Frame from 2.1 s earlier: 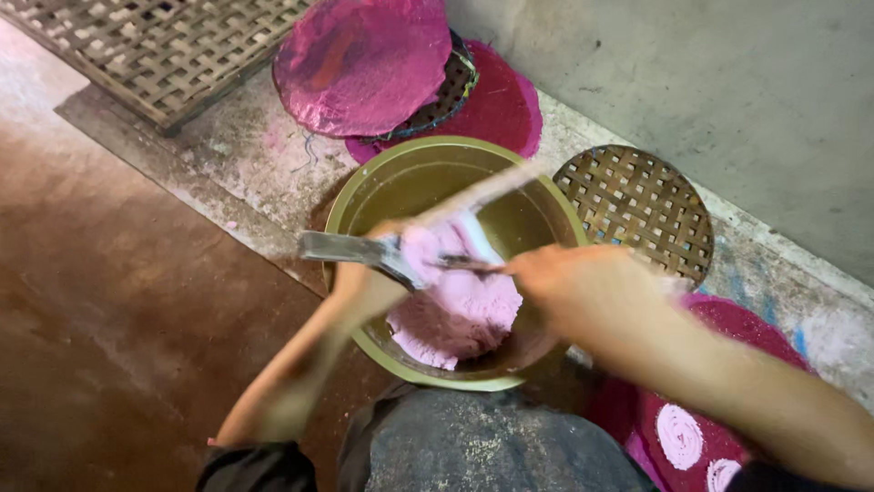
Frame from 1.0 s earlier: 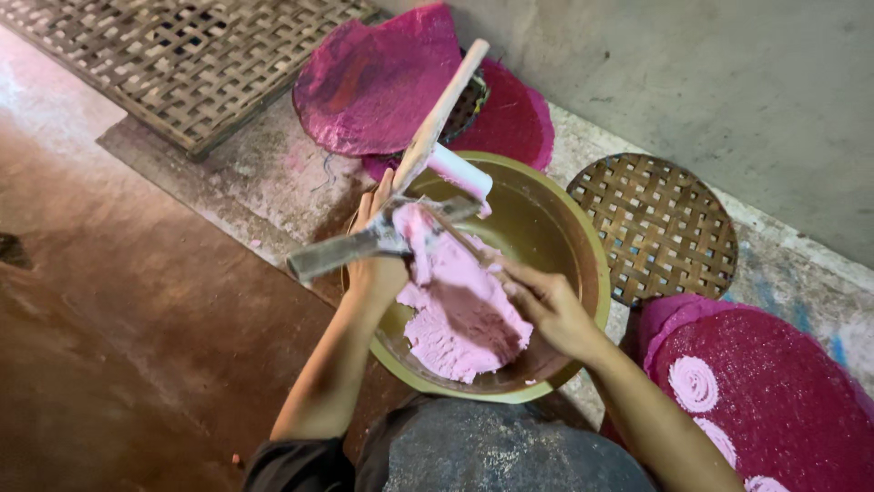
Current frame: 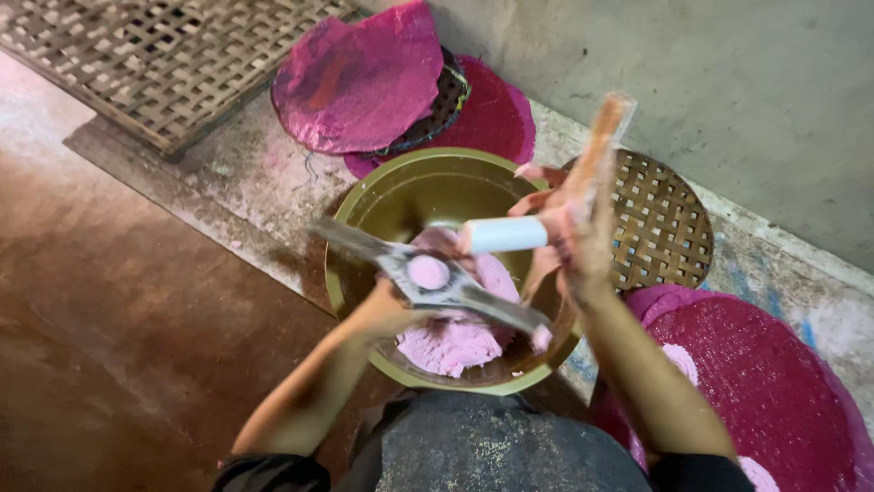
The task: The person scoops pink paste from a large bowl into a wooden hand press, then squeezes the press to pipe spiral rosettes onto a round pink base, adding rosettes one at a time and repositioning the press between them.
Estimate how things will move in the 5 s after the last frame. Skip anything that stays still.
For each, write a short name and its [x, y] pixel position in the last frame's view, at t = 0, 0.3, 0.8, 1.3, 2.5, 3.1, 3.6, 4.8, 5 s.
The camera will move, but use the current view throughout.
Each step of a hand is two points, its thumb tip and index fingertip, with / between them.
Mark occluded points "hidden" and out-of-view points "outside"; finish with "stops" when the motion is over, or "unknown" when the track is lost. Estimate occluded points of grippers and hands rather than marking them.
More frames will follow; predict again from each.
wooden press handle with metal barrel: [427, 277] [374, 257] [360, 261] [424, 286] [570, 306] [815, 484] [735, 431] [685, 413] [689, 389]
wooden press handle with white plunger: [571, 225] [564, 248] [543, 254] [525, 271] [655, 372] outside outside [754, 428] [759, 406]
round dark pink mesh base: [737, 396] [737, 396] [737, 396] [737, 396] [737, 396] [695, 395] [731, 406] stops
left hand: [451, 299]/[461, 270] [406, 271]/[391, 251] [391, 274]/[380, 256] [448, 308]/[436, 284] [500, 302]/[507, 254] [637, 294]/[645, 293] [588, 378]/[549, 327] [668, 295]/[684, 303] [675, 267]/[694, 279]
right hand: [580, 213]/[592, 148] [551, 243]/[576, 169] [529, 245]/[559, 185] [515, 267]/[532, 198] [601, 452]/[571, 381] outside outside/[727, 477] outside [783, 471]/[719, 485]

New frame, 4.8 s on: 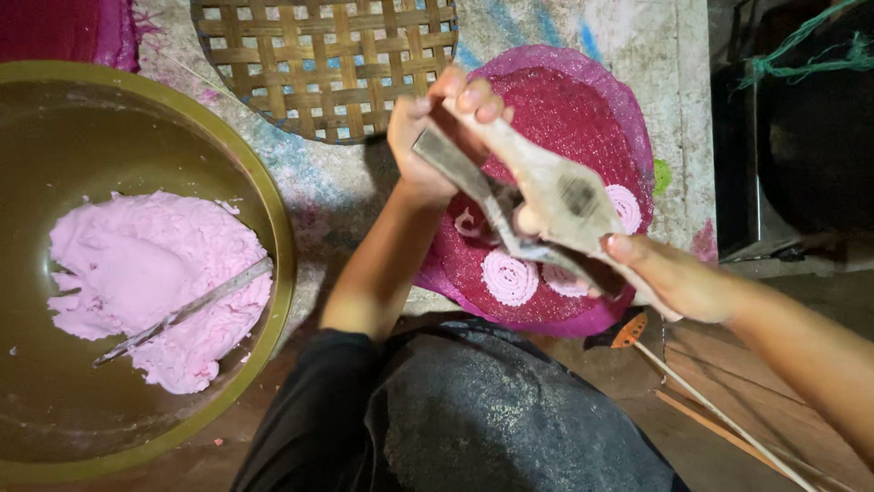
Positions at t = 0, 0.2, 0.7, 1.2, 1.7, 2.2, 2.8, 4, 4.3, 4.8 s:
wooden press handle with metal barrel: [503, 221] [490, 201] [483, 193] [500, 184] [522, 203] [511, 163] [448, 181] [627, 224] [635, 224] [661, 232]
wooden press handle with white plunger: [567, 198] [559, 179] [552, 170] [566, 162] [586, 179] [580, 147] [527, 156] [710, 257] [712, 258] [730, 264]
left hand: [423, 96]/[445, 96] [401, 55]/[429, 60] [385, 38]/[417, 46] [411, 31]/[447, 38] [439, 54]/[473, 60] outside outside [395, 213]/[408, 203] [412, 215]/[414, 190] [459, 200]/[465, 173]
right hand: [613, 238]/[579, 273] [600, 229]/[560, 258] [588, 220]/[559, 260] [601, 211]/[579, 254] [623, 225]/[592, 267] [610, 199]/[576, 221] [571, 216]/[526, 244] [740, 320]/[629, 237] [733, 317]/[614, 251] [738, 325]/[625, 265]

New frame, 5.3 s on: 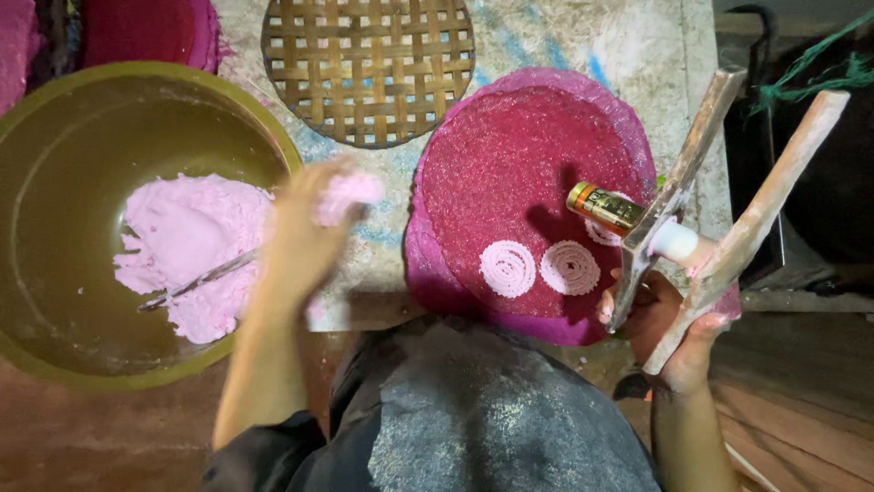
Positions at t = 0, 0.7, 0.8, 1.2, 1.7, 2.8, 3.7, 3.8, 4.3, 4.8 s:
wooden press handle with metal barrel: [647, 235] [506, 216] [494, 207] [495, 198] [490, 188] [504, 175] [537, 190] [541, 188] [554, 170] [577, 198]
wooden press handle with white plunger: [718, 269] [558, 194] [539, 186] [538, 178] [535, 165] [550, 152] [583, 171] [588, 170] [603, 166] [628, 202]
left hand: [361, 206]/[352, 163] [429, 87]/[457, 105] [416, 83]/[439, 103] [410, 77]/[440, 96] [395, 59]/[432, 79] [418, 44]/[452, 66] [492, 80]/[534, 81] [504, 170]/[533, 149] [490, 179]/[499, 162] [478, 169]/[499, 150]
right hand: [725, 324]/[623, 267] [597, 225]/[575, 269] [575, 222]/[569, 271] [572, 215]/[559, 234] [569, 203]/[559, 232] [583, 187]/[587, 239] [619, 207]/[608, 254] [621, 205]/[607, 252] [627, 203]/[593, 235] [650, 246]/[595, 262]

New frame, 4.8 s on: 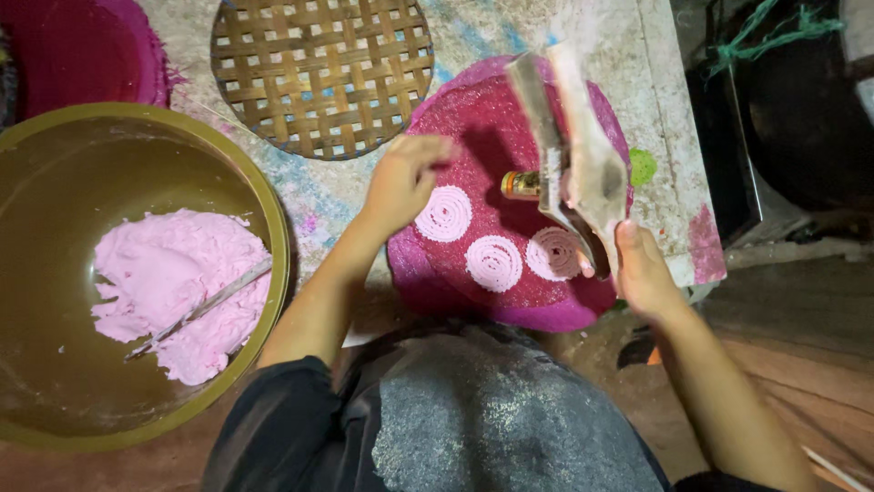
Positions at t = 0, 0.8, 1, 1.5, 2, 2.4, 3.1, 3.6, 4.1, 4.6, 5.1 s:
wooden press handle with metal barrel: [550, 180] [537, 190] [528, 186] [532, 182] [526, 181] [547, 155] [534, 153] [572, 189] [550, 184] [587, 208] [575, 187]
wooden press handle with white plunger: [601, 178] [571, 171] [563, 166] [571, 157] [563, 152] [586, 130] [569, 129] [608, 166] [600, 162] [627, 193] [612, 177]
left hand: [447, 165]/[465, 142] [442, 60]/[483, 95] [430, 48]/[471, 87] [434, 31]/[474, 71] [430, 32]/[470, 69] [458, 10]/[496, 43] [455, 1]/[486, 37] [498, 55]/[527, 84] outside/[500, 37] [558, 55]/[577, 88] [562, 152]/[572, 138]
right hand: [628, 219]/[577, 241] [601, 199]/[598, 228] [597, 198]/[597, 239] [612, 192]/[608, 236] [601, 188]/[599, 236] [617, 163]/[605, 194] [597, 163]/[584, 178] [641, 198]/[629, 230] [637, 209]/[619, 250] [654, 235]/[632, 253] [633, 215]/[616, 228]

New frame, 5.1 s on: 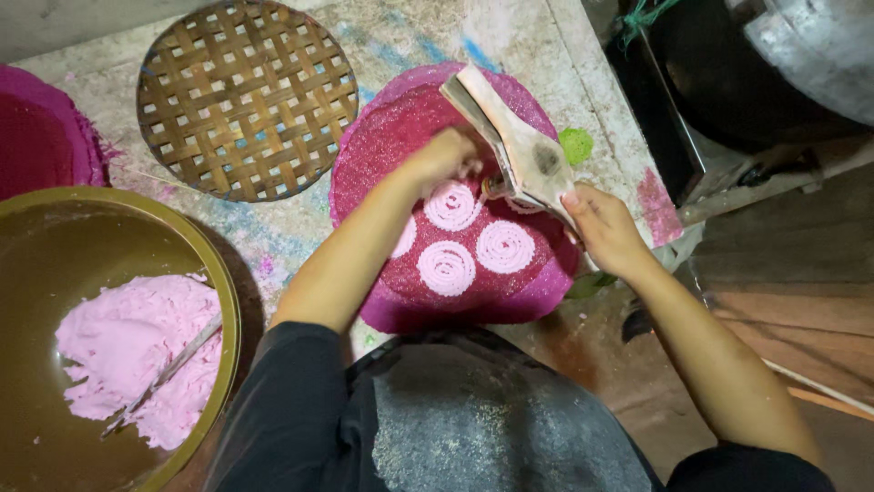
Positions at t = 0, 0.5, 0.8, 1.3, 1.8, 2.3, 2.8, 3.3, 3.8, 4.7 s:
wooden press handle with metal barrel: [508, 178] [527, 159] [548, 183] [465, 222] [334, 457] [123, 405] [3, 464] [20, 457] outside [1, 431]
wooden press handle with white plunger: [539, 161] [559, 149] [583, 180] [526, 205] [382, 461] [177, 340] outside outside outside outside
thin spatula stick: [164, 377] [164, 377] [164, 377] [164, 377] [164, 377] [177, 352] [188, 333] [186, 349] [184, 369] outside
left hand: [488, 147]/[497, 131] [475, 172]/[480, 162] [457, 175]/[461, 172] [489, 237]/[523, 177] [343, 467]/[367, 409] [136, 431]/[178, 405] [38, 424]/outside [51, 412]/outside [0, 420]/outside [28, 404]/outside
right hand: [565, 194]/[557, 209] [577, 187]/[556, 196] [605, 223]/[570, 227] [566, 277]/[572, 213] [426, 458]/[434, 416] [130, 305]/[117, 290] [230, 316]/[217, 303] [207, 308]/[204, 296] [230, 344]/[207, 354] [65, 360]/[17, 352]

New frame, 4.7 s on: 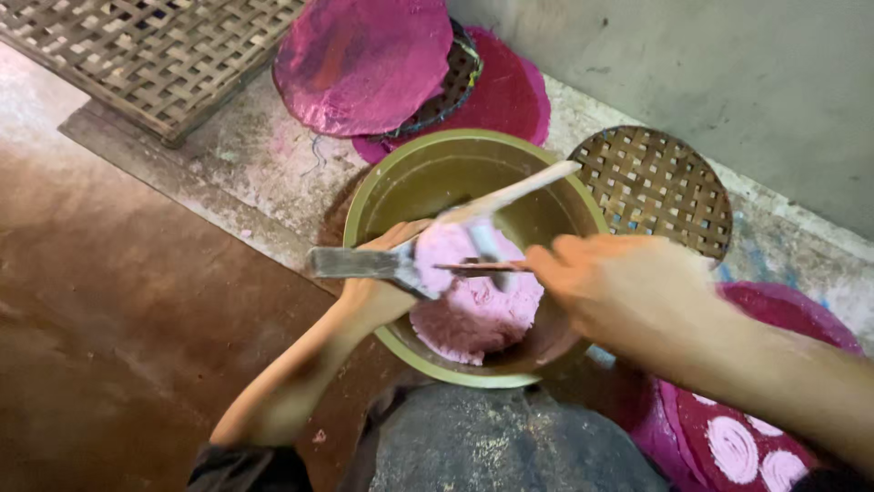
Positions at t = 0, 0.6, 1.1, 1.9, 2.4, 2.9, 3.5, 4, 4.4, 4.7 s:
wooden press handle with metal barrel: [412, 268] [418, 257] [423, 253] [426, 257] [425, 252] [390, 200] [360, 156] [431, 214] [554, 327] [646, 396]
wooden press handle with white plunger: [471, 212] [486, 207] [488, 198] [483, 202] [482, 196] [431, 118] [388, 93] [463, 134] [697, 289] outside
thin spatula stick: [508, 267] [507, 252] [473, 260] [462, 260] [461, 259] [460, 256] [447, 275] [459, 286] stops
left hand: [437, 269]/[436, 227] [455, 261]/[450, 221] [454, 256]/[450, 208] [447, 257]/[447, 212] [443, 239]/[448, 201] [419, 184]/[404, 148] [401, 167]/[387, 140] [450, 189]/[428, 156] [554, 362]/[571, 336] [674, 436]/[677, 405]
right hand: [571, 297]/[544, 264] [554, 278]/[531, 251] [514, 284]/[504, 256] [495, 282]/[483, 255] [497, 281]/[479, 250] [478, 284]/[469, 244] [485, 304]/[462, 268] [472, 260]/[469, 246] [718, 314]/[651, 235] [863, 470]/outside

